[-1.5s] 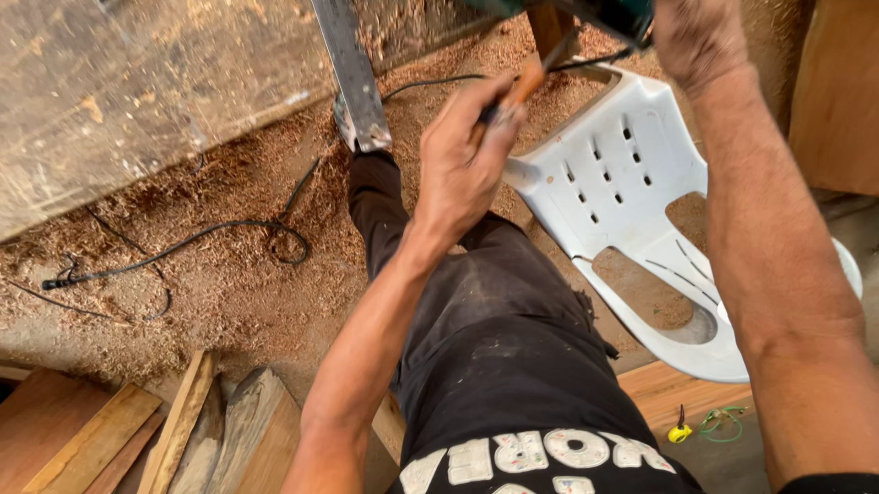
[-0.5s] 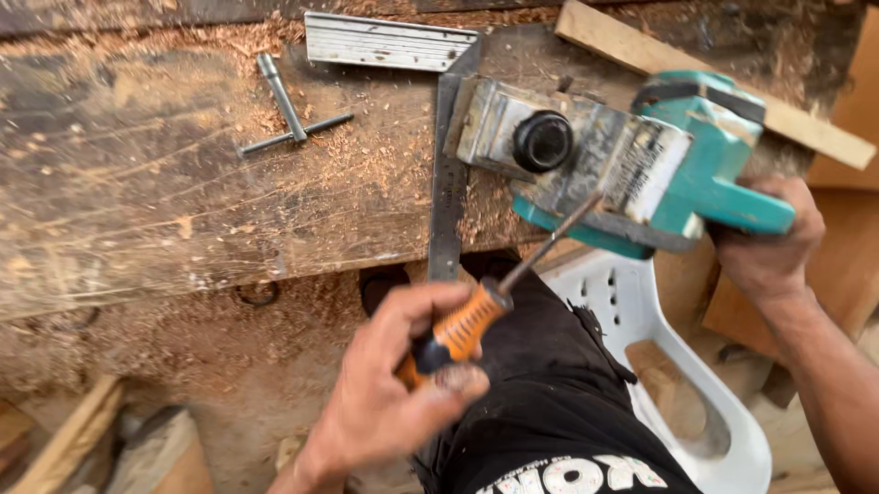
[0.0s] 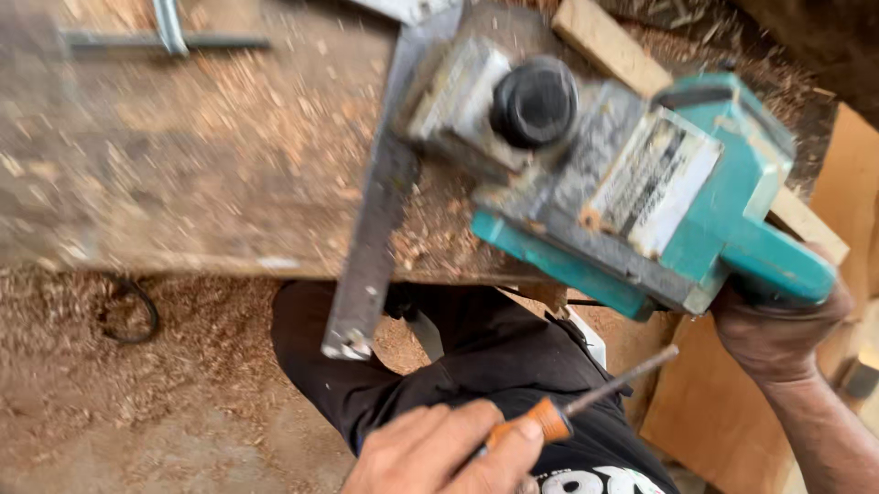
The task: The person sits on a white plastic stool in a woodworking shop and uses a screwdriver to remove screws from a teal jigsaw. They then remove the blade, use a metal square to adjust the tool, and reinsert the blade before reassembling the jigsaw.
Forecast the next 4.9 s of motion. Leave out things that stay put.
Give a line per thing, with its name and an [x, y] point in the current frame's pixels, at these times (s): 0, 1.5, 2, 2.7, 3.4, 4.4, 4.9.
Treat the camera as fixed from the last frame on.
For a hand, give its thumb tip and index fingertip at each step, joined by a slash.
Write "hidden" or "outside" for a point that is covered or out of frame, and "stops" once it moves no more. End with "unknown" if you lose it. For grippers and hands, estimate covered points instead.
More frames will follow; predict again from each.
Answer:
orange and black screwdriver: [552, 419] [644, 363] [643, 359] [664, 371] [686, 397] [645, 358] [645, 356]
teal electric planer: [635, 185] [675, 285] [695, 307] [685, 295] [672, 280] [811, 420] [811, 420]
left hand: [512, 462]/[521, 430] [628, 389]/[637, 385] [603, 380]/[645, 389] [626, 387]/[660, 395] [668, 405]/[692, 402] [634, 422]/[622, 382] [611, 437]/[590, 399]
right hand: [716, 261]/[741, 244] [687, 265]/[714, 204] [702, 282]/[721, 211] [703, 270]/[714, 206] [709, 250]/[725, 200] [701, 312]/[657, 299] [692, 305]/[663, 294]

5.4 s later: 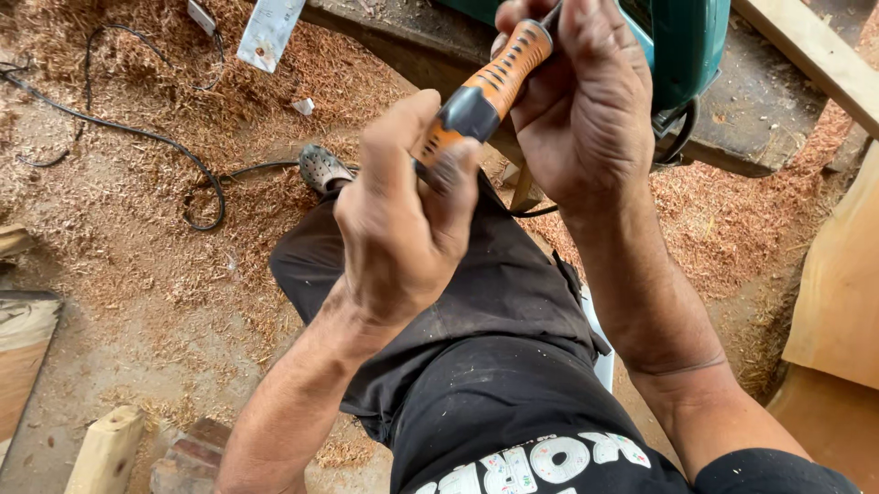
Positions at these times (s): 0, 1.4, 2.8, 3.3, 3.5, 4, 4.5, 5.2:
orange and black screwdriver: [516, 60] [524, 46] [529, 51] [529, 37] [540, 25] [539, 29] [541, 50] [542, 54]
left hand: [469, 146]/[436, 95] [499, 154]/[460, 88] [512, 142]/[452, 74] [519, 122]/[464, 61] [521, 119]/[473, 54] [523, 120]/[469, 47] [500, 74]/[472, 35] [529, 161]/[471, 88]
right hand: [588, 5]/[565, 2] outside outside unknown

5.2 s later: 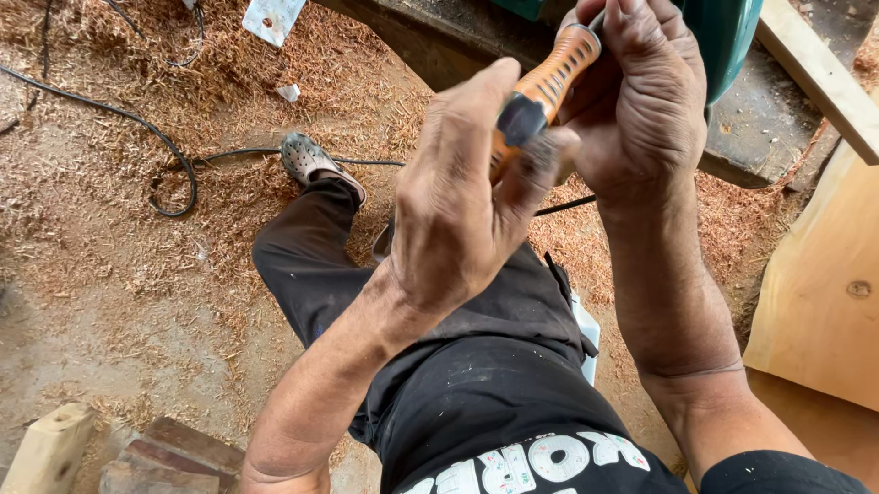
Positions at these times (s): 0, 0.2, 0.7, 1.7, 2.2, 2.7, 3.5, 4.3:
orange and black screwdriver: [569, 58] [576, 54] [548, 39] [469, 145] [468, 155] [471, 164] [468, 173] [502, 177]
left hand: [548, 163]/[504, 84] [535, 148]/[541, 90] [503, 80]/[490, 56] [433, 181]/[427, 152] [437, 188]/[432, 163] [440, 194]/[434, 171] [437, 202]/[434, 182] [470, 220]/[471, 197]
right hand: outside/[625, 6] outside/[638, 23] outside/[723, 9] [686, 26]/[704, 32] [688, 33]/[704, 39] [685, 33]/[698, 39] [675, 49]/[683, 52] [776, 107]/[776, 112]

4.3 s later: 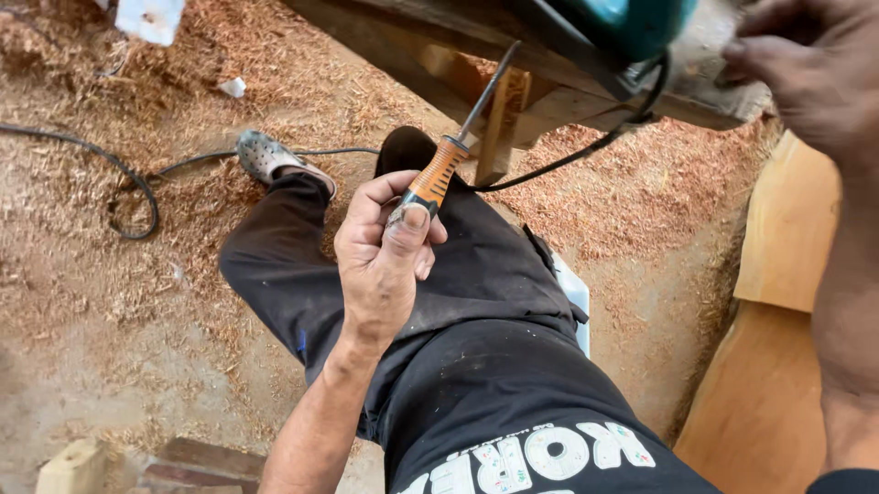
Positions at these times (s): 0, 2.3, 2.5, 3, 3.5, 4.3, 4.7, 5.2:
orange and black screwdriver: [446, 158] [548, 159] [544, 163] [548, 155] [545, 149] [555, 152] [550, 158] [549, 150]
teal electric planer: [625, 25] [606, 70] [598, 66] [610, 49] stops
left hand: [417, 212]/[418, 183] [546, 202]/[532, 155] [486, 170]/[539, 168] [459, 168]/[526, 195] [494, 206]/[495, 181] [539, 234]/[522, 191] [540, 245]/[509, 193] [539, 243]/[504, 187]
right hand: [738, 30]/[738, 35] [637, 49]/[663, 31] [621, 64]/[651, 43] [594, 114]/[569, 109] [604, 103]/[584, 95] [610, 78]/[585, 103] [607, 79]/[586, 98] [611, 73]/[590, 98]

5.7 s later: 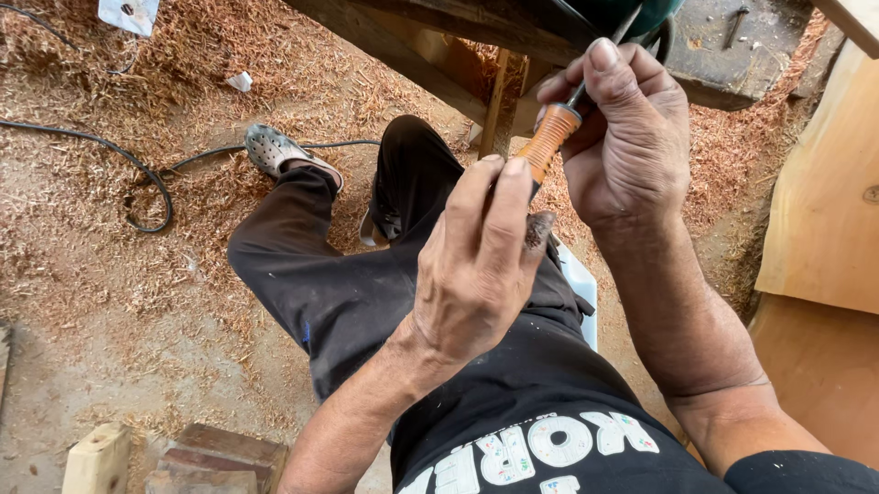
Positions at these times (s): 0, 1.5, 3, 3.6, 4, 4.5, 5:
orange and black screwdriver: [552, 132] [555, 133] [493, 129] [501, 131] [499, 124] [465, 151] [424, 180]
left hand: [541, 218]/[514, 163] [539, 175]/[503, 135] [484, 172]/[419, 114] [493, 182]/[440, 130] [446, 142]/[447, 120] [417, 169]/[421, 148] [373, 206]/[388, 185]
right hand: [611, 52]/[600, 80] [678, 24]/outside [621, 5]/[632, 19] [619, 2]/outside [618, 13]/[631, 12] [632, 3]/[643, 3] outside/[753, 4]

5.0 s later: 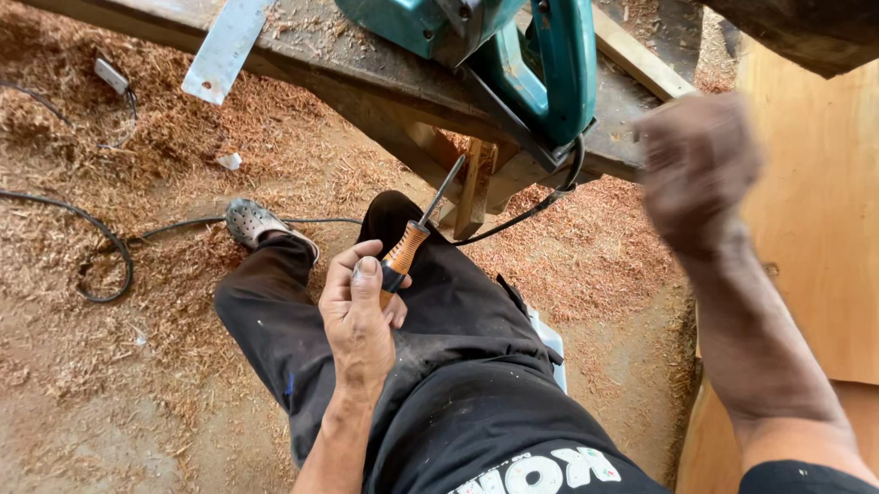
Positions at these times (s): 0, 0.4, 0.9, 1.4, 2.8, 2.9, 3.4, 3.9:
orange and black screwdriver: [409, 242] [423, 216] [413, 171] [416, 148] [410, 132] [405, 136] [415, 144] [419, 152]
teal electric planer: [501, 38] [501, 38] [501, 38] [492, 126] [474, 123] [474, 126] [474, 131] [474, 136]
left hand: [368, 260]/[379, 245] [411, 250]/[399, 229] [420, 210]/[393, 182] [423, 187]/[396, 154] [399, 185]/[404, 146] [402, 180]/[399, 138] [416, 187]/[402, 150] [425, 190]/[408, 153]
right hand: [628, 123]/[624, 135] [614, 142]/[625, 146] [607, 136]/[619, 145] [601, 108]/[606, 146] [594, 132]/[589, 118] stops

